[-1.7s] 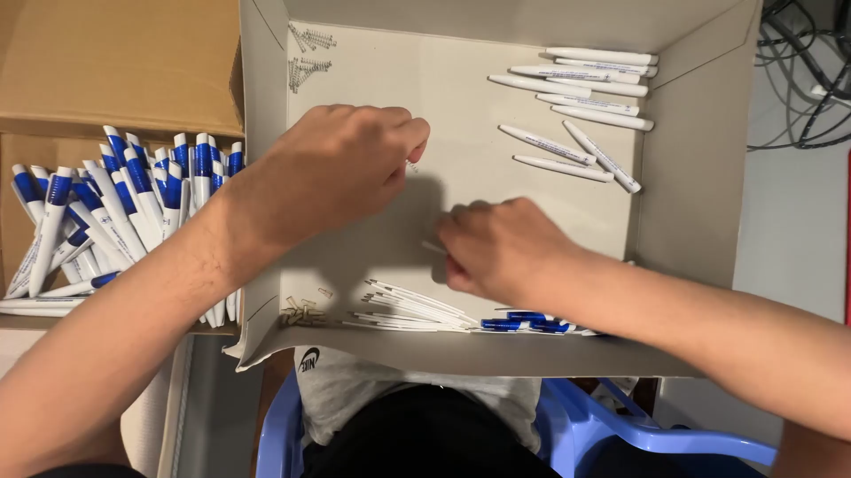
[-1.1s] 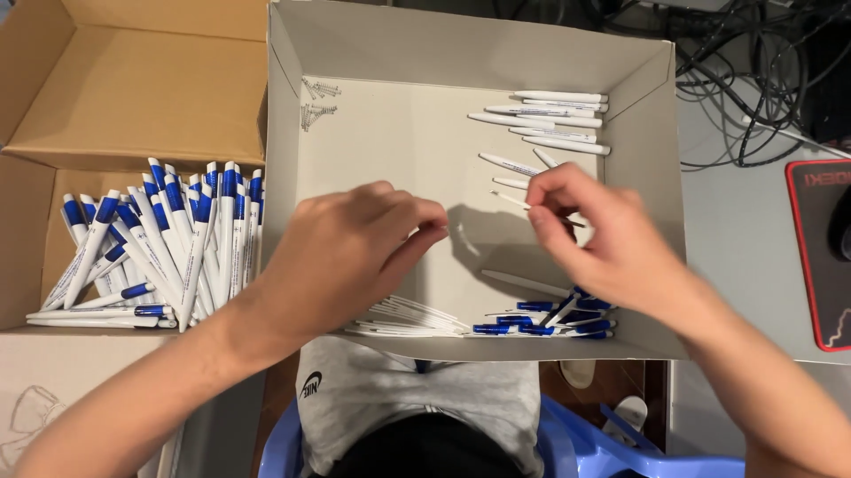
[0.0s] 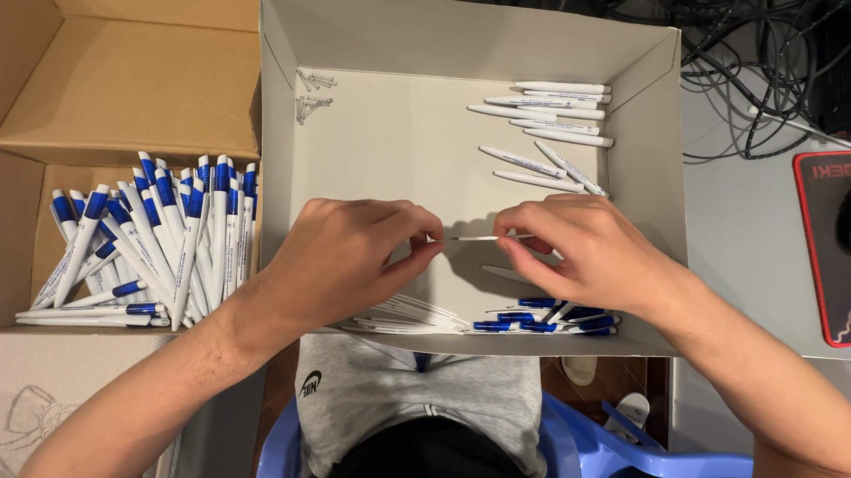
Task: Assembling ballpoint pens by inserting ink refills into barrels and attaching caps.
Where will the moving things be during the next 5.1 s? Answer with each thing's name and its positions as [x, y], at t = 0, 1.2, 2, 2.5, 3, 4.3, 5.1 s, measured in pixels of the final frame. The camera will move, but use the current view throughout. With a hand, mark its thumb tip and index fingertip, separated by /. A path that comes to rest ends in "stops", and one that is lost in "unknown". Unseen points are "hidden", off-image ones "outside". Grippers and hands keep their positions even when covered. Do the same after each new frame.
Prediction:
thin white ink refill: [505, 238] [500, 248] [495, 255] [496, 255] [511, 226] [598, 168] [506, 214]
small metal spring: [440, 240] [462, 247] [464, 255] [466, 254] [476, 223] [558, 148] [474, 219]
white pen barrel: [524, 278] [524, 278] [524, 278] [524, 278] [524, 278] [463, 223] [404, 238]
left hand: [432, 240]/[432, 235] [450, 251]/[446, 250] [451, 260]/[454, 257] [453, 264]/[457, 256] [459, 274]/[470, 205] [429, 240]/[432, 225] [376, 249]/[383, 232]
right hand: [505, 238]/[502, 236] [490, 252]/[472, 240] [488, 262]/[469, 251] [482, 263]/[471, 251] [504, 228]/[490, 238] [576, 159]/[568, 161] [507, 220]/[495, 213]

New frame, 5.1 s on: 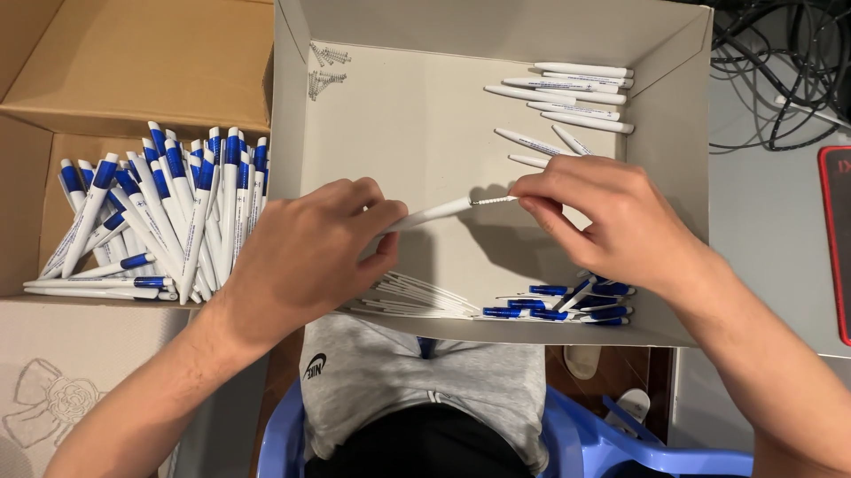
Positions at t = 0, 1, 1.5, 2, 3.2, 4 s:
white pen barrel: [419, 218] [402, 229] [372, 225] [310, 222] [313, 222] [420, 237]
blue pen cap with white clip: [547, 289] [547, 289] [547, 289] [522, 261] hidden [567, 214]
left hand: [389, 229]/[396, 213] [401, 239]/[392, 227] [380, 233]/[377, 232] [350, 244]/[345, 224] [361, 238]/[329, 234] [469, 257]/[455, 223]
right hand: [525, 202]/[513, 195] [562, 220]/[549, 218] [542, 296]/[546, 288] [519, 283]/[500, 253] [360, 258]/[356, 266] [501, 223]/[496, 225]

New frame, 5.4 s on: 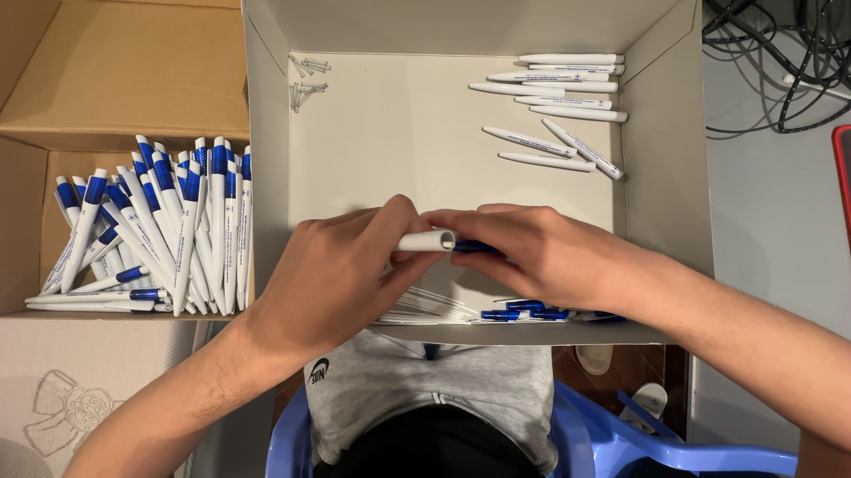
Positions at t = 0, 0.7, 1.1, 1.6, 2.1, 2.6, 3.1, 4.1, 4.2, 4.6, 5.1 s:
white pen barrel: [412, 242] [422, 251] [432, 259] [429, 264] [394, 220] [436, 234] [445, 248] [447, 260] [447, 262] [443, 266] [445, 258]
blue pen cap with white clip: [476, 247] [481, 250] [475, 250] [475, 249] [492, 231] [548, 234] [537, 238] [525, 259] [524, 264] [514, 264] [507, 255]
left hand: [434, 253]/[407, 236] [444, 254]/[417, 244] [412, 249]/[413, 248] [413, 246]/[428, 246] [429, 248]/[390, 226] [436, 245]/[441, 221] [445, 254]/[456, 232] [456, 264]/[452, 251] [452, 264]/[455, 255] [426, 254]/[488, 244] [456, 262]/[458, 248]
right hand: [462, 267]/[425, 218] [464, 267]/[431, 226] [475, 266]/[433, 230] [473, 267]/[429, 217] [477, 256]/[460, 212] [537, 255]/[529, 204] [522, 257]/[520, 222] [513, 279]/[508, 245] [508, 283]/[504, 253] [501, 283]/[500, 243] [511, 270]/[493, 244]

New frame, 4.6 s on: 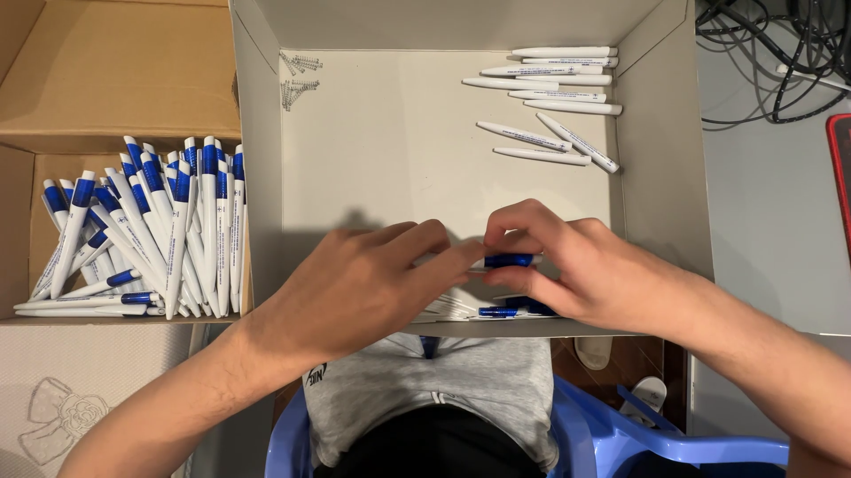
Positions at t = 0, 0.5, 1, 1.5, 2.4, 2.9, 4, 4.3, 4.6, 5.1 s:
left hand: [421, 252]/[483, 240] [452, 259]/[453, 244] [452, 264]/[463, 240] [454, 265]/[459, 247] [454, 268]/[453, 249] [453, 272]/[460, 252] [459, 274]/[460, 246] [460, 279]/[445, 260] [463, 287]/[462, 241] [459, 285]/[448, 261]
right hand: [497, 280]/[495, 239] [507, 266]/[489, 240] [499, 275]/[484, 236] [509, 257]/[485, 240] [498, 270]/[492, 242] [500, 271]/[498, 242] [501, 265]/[494, 248] [504, 277]/[482, 242] [501, 269]/[513, 259] [503, 270]/[500, 252]

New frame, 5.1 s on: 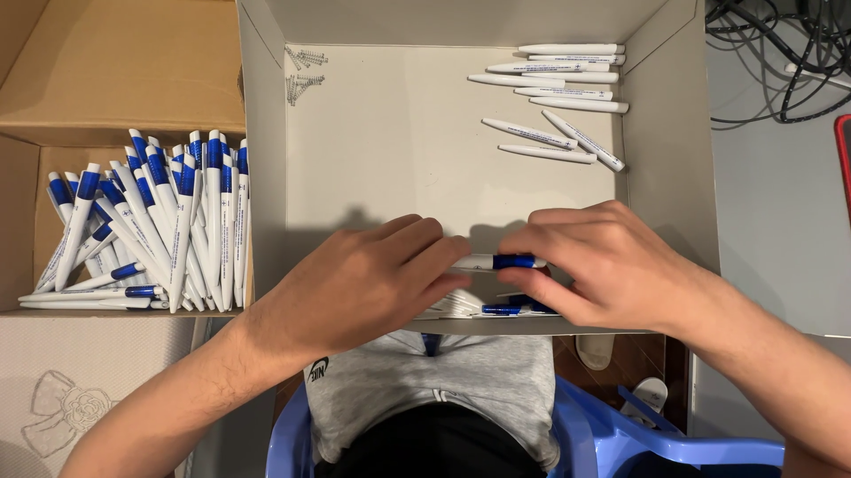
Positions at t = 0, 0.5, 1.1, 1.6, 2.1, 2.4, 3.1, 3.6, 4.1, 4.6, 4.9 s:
white pen barrel: [447, 263] [442, 259] [451, 258] [176, 104] [199, 90] [219, 84] [235, 70] stops
blue pen cap with white clip: [517, 262] [506, 261] [519, 265] [183, 29] [208, 51] [231, 47] hidden hidden hidden hidden hidden
white pen barrel: [548, 153] [548, 153] [548, 153] [548, 153] [548, 153] [548, 153] [548, 153] [548, 153] [548, 153] [551, 176] [543, 174]
left hand: [464, 282]/[453, 257] [462, 268]/[441, 260] [408, 252]/[468, 244] [198, 110]/[143, 59] [208, 91]/[196, 79] [227, 86]/[209, 78] unknown
right hand: [508, 267]/[505, 248] [506, 267]/[505, 246] [519, 259]/[551, 289] [522, 236]/[531, 258] [550, 238]/[540, 236] [562, 245]/[549, 238] [552, 238]/[574, 248] [575, 258]/[596, 268] [559, 191]/[571, 188] [557, 182]/[570, 170] [549, 177]/[554, 162]

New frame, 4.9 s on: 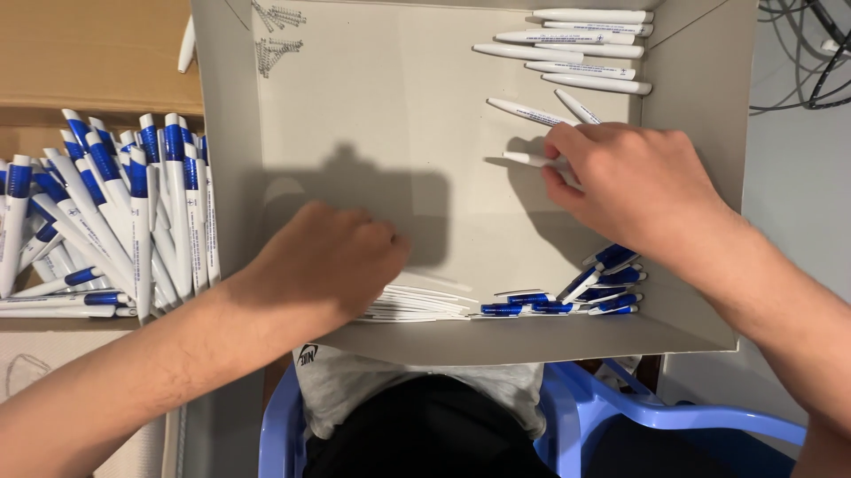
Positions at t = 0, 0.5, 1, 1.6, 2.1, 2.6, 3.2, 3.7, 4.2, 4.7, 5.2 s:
thin white ink refill: hidden [458, 158] [359, 199] [352, 197] [336, 191] [343, 208] [413, 134] [413, 102] [342, 85] [282, 66] [235, 62]
white pen barrel: [553, 163] [600, 174] [537, 219] [546, 203] [515, 205] [511, 221] hidden hidden [494, 287] stops
left hand: [360, 254]/[368, 270] [421, 192]/[429, 180] [432, 212]/[433, 208] [431, 206]/[434, 198] [420, 186]/[413, 185] [421, 204]/[443, 192] [374, 183]/[434, 141] [350, 147]/[408, 143] [308, 125]/[350, 123] [255, 133]/[316, 118] [223, 121]/[271, 118]
right hand: [559, 167]/[566, 149] [584, 189]/[588, 160] [544, 220]/[541, 215] [557, 203]/[525, 191] [527, 200]/[506, 198] [524, 235]/[521, 197] [356, 202]/[352, 209] [353, 193]/[343, 205] [361, 240]/[361, 251] [385, 221]/[366, 226] [316, 41]/[308, 34]

